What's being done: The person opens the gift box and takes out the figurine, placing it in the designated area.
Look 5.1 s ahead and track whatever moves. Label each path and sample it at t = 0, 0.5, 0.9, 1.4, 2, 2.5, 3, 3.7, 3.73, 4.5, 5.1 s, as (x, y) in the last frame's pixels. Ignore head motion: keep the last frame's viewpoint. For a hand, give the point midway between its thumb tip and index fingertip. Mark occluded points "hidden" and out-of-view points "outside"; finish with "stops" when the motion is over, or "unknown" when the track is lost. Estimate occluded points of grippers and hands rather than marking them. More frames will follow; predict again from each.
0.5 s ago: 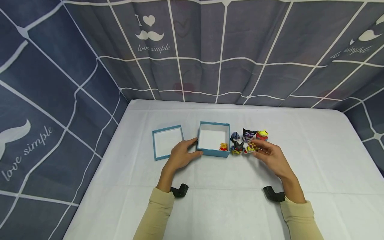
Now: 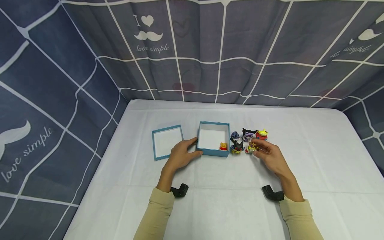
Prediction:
right hand: (252, 147) (252, 149) (251, 149) (253, 146) (235, 147) (214, 141) (207, 138) (210, 136) (211, 136) (210, 141) (207, 139)

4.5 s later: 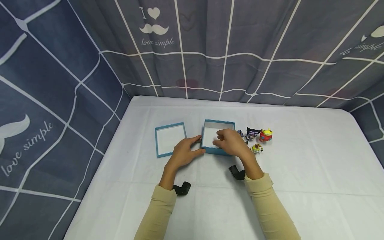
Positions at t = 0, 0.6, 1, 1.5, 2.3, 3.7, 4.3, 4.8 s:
right hand: (214, 139) (211, 137) (212, 136) (213, 135) (208, 142) (213, 150) (207, 145) (204, 145)

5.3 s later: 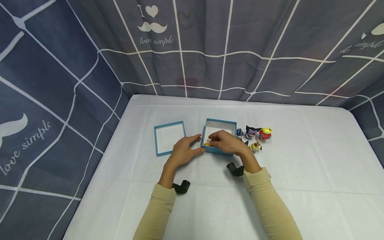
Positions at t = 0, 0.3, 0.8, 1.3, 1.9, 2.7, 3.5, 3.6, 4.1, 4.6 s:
yellow bear figurine with red shirt: (209, 143) (209, 143) (209, 144) (208, 144) (208, 146) (210, 140) (210, 135) (210, 135) (210, 133) (215, 132)
right hand: (207, 142) (207, 141) (209, 143) (208, 145) (206, 147) (207, 142) (207, 135) (206, 135) (207, 133) (213, 131)

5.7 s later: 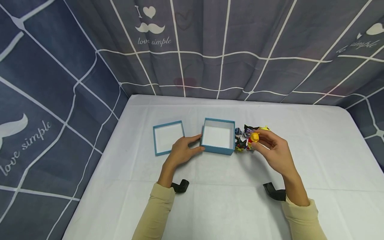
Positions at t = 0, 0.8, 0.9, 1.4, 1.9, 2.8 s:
yellow bear figurine with red shirt: (254, 139) (269, 143) (269, 143) (266, 147) stops
right hand: (253, 139) (269, 143) (269, 143) (266, 146) stops

